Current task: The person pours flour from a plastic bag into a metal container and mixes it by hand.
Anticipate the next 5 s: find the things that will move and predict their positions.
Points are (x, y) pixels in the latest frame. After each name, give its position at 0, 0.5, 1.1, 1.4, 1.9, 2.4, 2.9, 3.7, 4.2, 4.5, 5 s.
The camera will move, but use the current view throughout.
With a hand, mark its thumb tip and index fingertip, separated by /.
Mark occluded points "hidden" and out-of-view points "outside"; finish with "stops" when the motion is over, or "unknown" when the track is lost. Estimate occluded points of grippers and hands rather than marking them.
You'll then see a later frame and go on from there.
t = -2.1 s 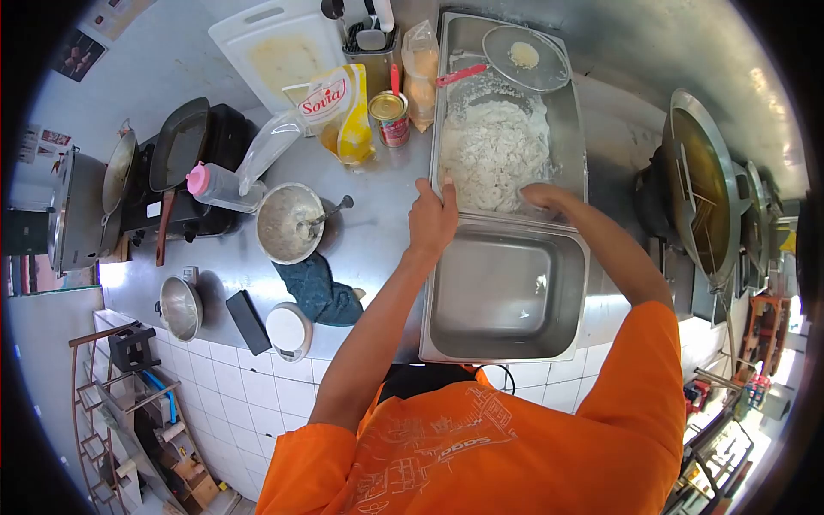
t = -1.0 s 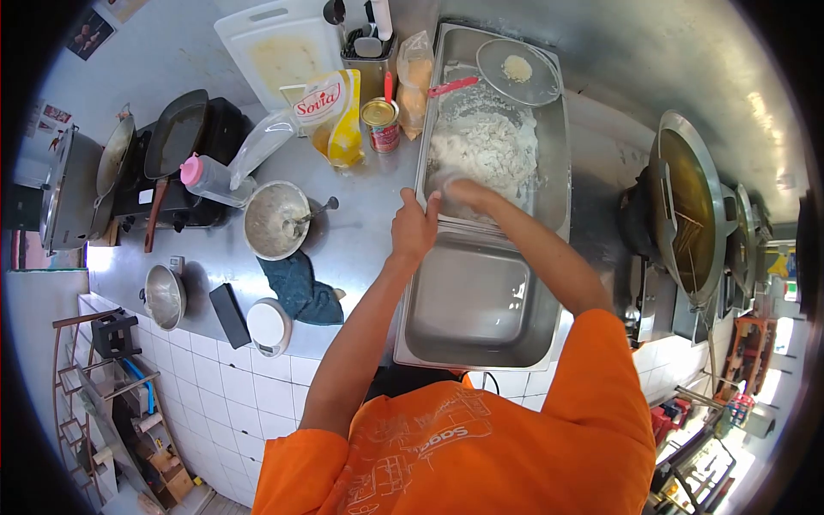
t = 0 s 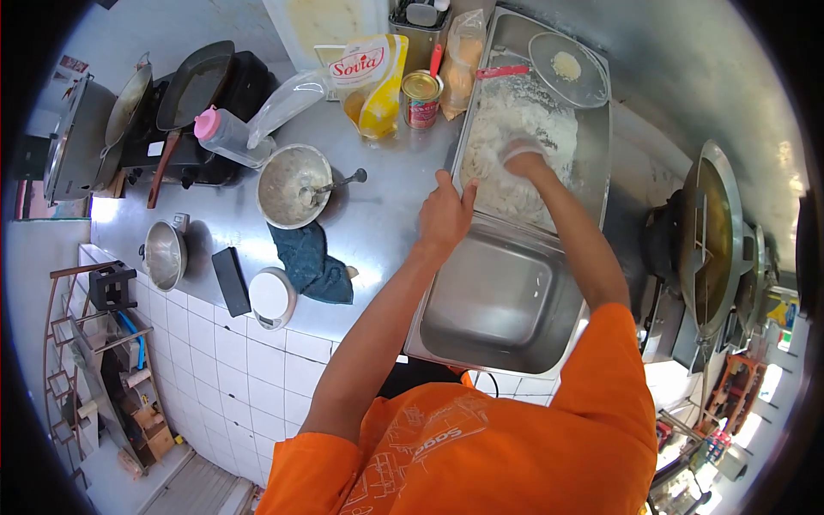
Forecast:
right hand: (503, 159)/(508, 145) (525, 104)/(530, 94) (475, 157)/(479, 155) (487, 190)/(480, 177) (522, 153)/(535, 152) (501, 193)/(495, 169) (565, 137)/(569, 108) (495, 213)/(501, 211) (557, 146)/(552, 152) (492, 203)/(491, 209) (536, 126)/(523, 131)

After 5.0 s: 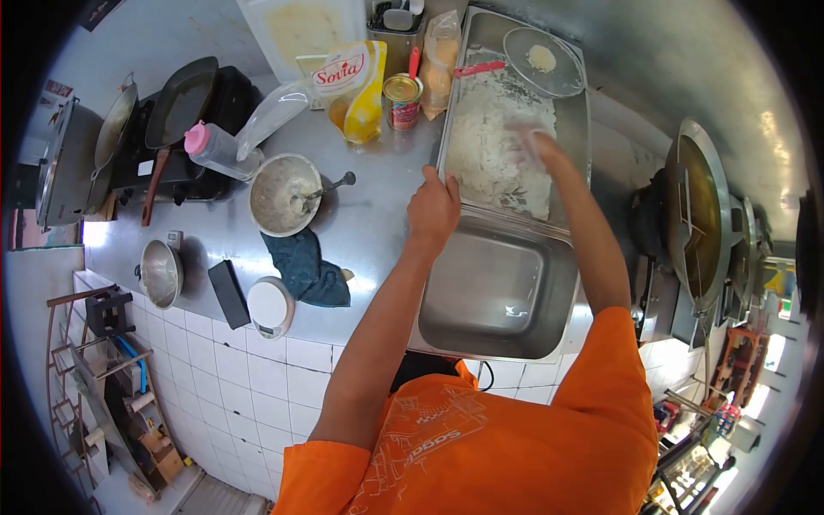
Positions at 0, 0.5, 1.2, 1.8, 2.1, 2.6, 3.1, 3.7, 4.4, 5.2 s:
white flour mixture: (500, 148) (504, 143) (503, 153) (499, 153) (500, 151) (502, 138) (494, 159) (484, 169) (510, 153) (502, 162)
right hand: (515, 118)/(503, 124) (482, 178)/(487, 149) (555, 127)/(563, 107) (544, 97)/(553, 94) (528, 112)/(535, 105) (485, 175)/(481, 157) (490, 109)/(486, 96) (494, 73)/(496, 69) (459, 164)/(459, 161) (489, 177)/(485, 152)

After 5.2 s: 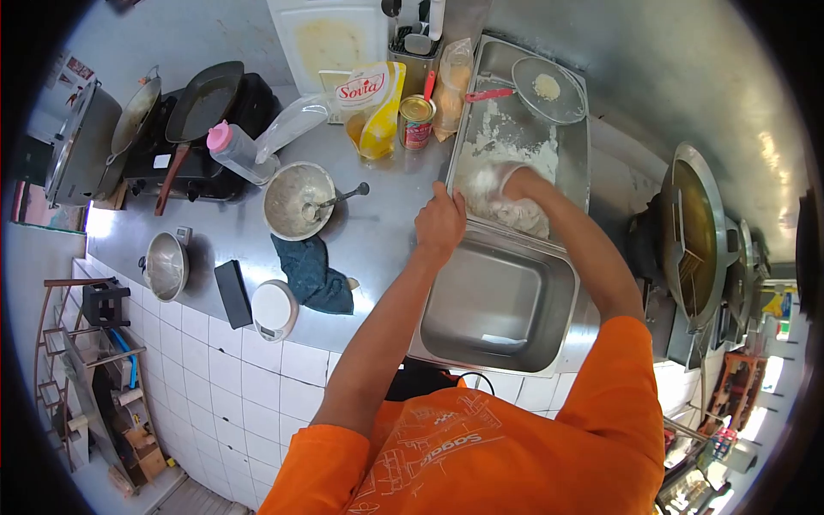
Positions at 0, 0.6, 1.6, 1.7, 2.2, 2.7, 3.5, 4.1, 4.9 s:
white flour mixture: (506, 183) (509, 162) (505, 169) (505, 171) (506, 163) (507, 167) (504, 173) (507, 160) (506, 164)
right hand: (493, 197)/(491, 174) (477, 206)/(475, 177) (517, 167)/(525, 151) (524, 170)/(535, 161) (500, 180)/(492, 187) (476, 185)/(488, 149) (545, 155)/(550, 121) (483, 202)/(488, 179) (478, 183)/(484, 196)

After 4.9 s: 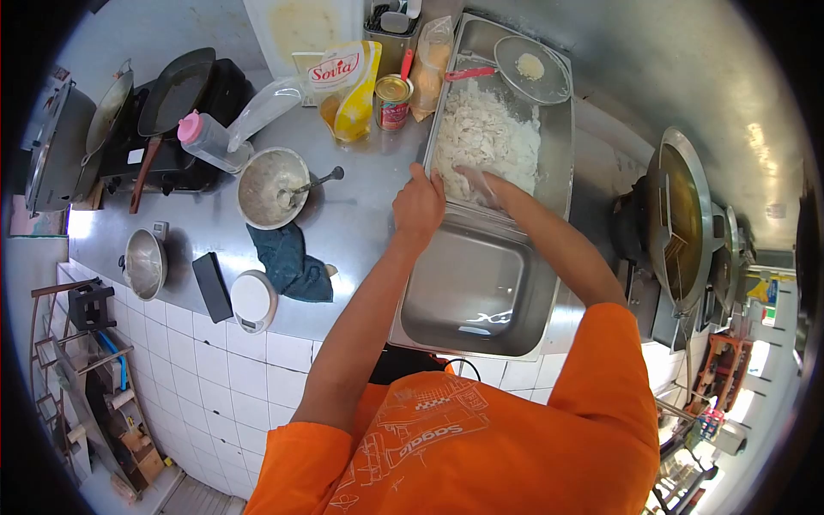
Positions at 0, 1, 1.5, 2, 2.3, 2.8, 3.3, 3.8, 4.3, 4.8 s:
white flour mixture: (487, 144) (487, 135) (483, 157) (485, 152) (463, 156) (496, 151) (489, 146) stops
right hand: (457, 164)/(463, 177) (442, 174)/(436, 168) (465, 116)/(478, 101) (477, 148)/(479, 146) (477, 106)/(477, 94) (460, 170)/(458, 170) (455, 163)/(464, 141) (521, 138)/(528, 117) (472, 184)/(469, 163) (496, 158)/(502, 134)

